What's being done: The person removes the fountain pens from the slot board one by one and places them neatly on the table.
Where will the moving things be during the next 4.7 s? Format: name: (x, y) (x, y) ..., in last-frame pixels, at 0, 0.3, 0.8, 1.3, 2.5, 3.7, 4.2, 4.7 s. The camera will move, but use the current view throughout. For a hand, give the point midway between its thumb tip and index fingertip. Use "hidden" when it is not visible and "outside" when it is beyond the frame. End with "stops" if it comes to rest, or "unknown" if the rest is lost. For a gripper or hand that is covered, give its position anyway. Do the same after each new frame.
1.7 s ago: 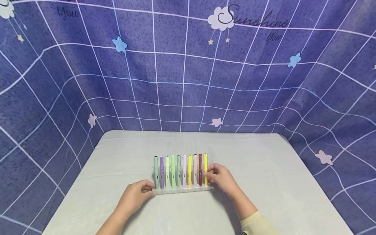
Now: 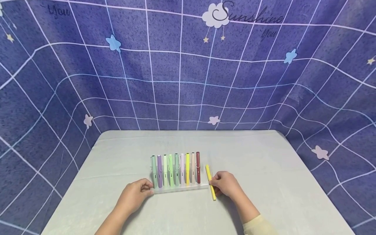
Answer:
dark red fountain pen: (198, 168) (198, 168) (198, 168) (198, 168) (200, 166) (216, 170) (215, 183) (215, 182)
right hand: (208, 184) (208, 183) (208, 180) (200, 167) (194, 168) (211, 170) (211, 182) (212, 179)

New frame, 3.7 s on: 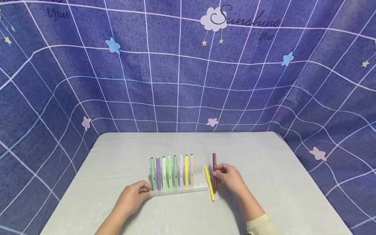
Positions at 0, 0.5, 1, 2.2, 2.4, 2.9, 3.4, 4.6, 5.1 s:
dark red fountain pen: (215, 172) (214, 184) (213, 184) (217, 194) stops
pale pink fountain pen: (192, 170) (192, 170) (192, 170) (192, 170) (192, 170) (191, 170) (195, 166) (218, 172) (220, 183)
right hand: (210, 172) (210, 183) (211, 180) (192, 172) (188, 172) (187, 174) (191, 169) (214, 174) (215, 184)

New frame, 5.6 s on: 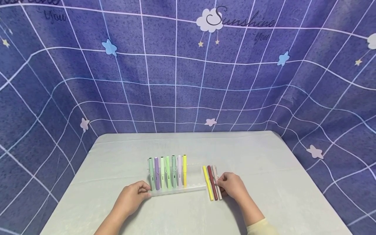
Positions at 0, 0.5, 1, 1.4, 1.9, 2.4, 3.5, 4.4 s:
yellow fountain pen: (185, 171) (185, 171) (185, 171) (185, 171) (185, 171) (186, 171) (204, 173) (221, 182)
right hand: (214, 183) (213, 183) (206, 170) (189, 172) (180, 174) (181, 173) (199, 174) (216, 182)

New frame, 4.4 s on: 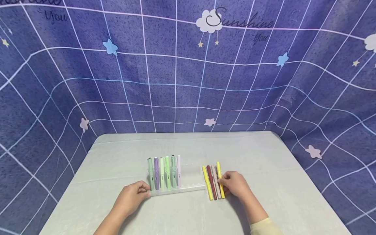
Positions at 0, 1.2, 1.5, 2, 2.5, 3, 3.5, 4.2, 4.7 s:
pale lavender fountain pen: (179, 170) (179, 170) (179, 170) (179, 170) (179, 170) (180, 168) (184, 173) (193, 173) (200, 173)
right hand: (216, 182) (216, 176) (202, 170) (179, 174) (175, 175) (176, 173) (180, 176) (189, 176) (195, 176)

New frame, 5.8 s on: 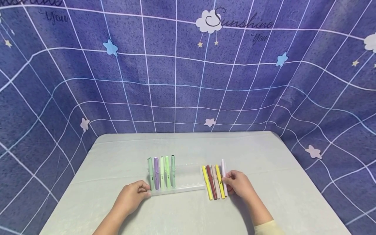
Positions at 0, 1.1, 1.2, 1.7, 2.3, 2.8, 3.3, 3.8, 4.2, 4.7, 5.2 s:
sage green fountain pen: (173, 171) (173, 171) (173, 171) (173, 171) (173, 171) (173, 170) (174, 168) (179, 172) (186, 173) (194, 172) (204, 172)
right hand: (220, 180) (221, 183) (220, 183) (213, 173) (179, 173) (169, 177) (170, 173) (175, 176) (182, 176) (190, 175) (200, 174)

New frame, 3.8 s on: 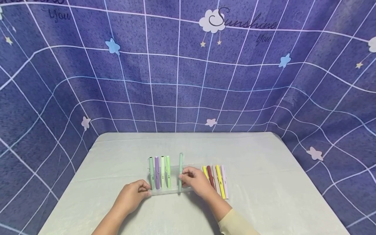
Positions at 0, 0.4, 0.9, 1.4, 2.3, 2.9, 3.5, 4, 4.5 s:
sage green fountain pen: (180, 172) (187, 173) (196, 173) (205, 173) (228, 177) (231, 183) (231, 183) (231, 187) (231, 187)
right hand: (176, 176) (183, 176) (192, 175) (201, 174) (223, 178) (228, 184) (227, 184) (215, 172) (180, 174)

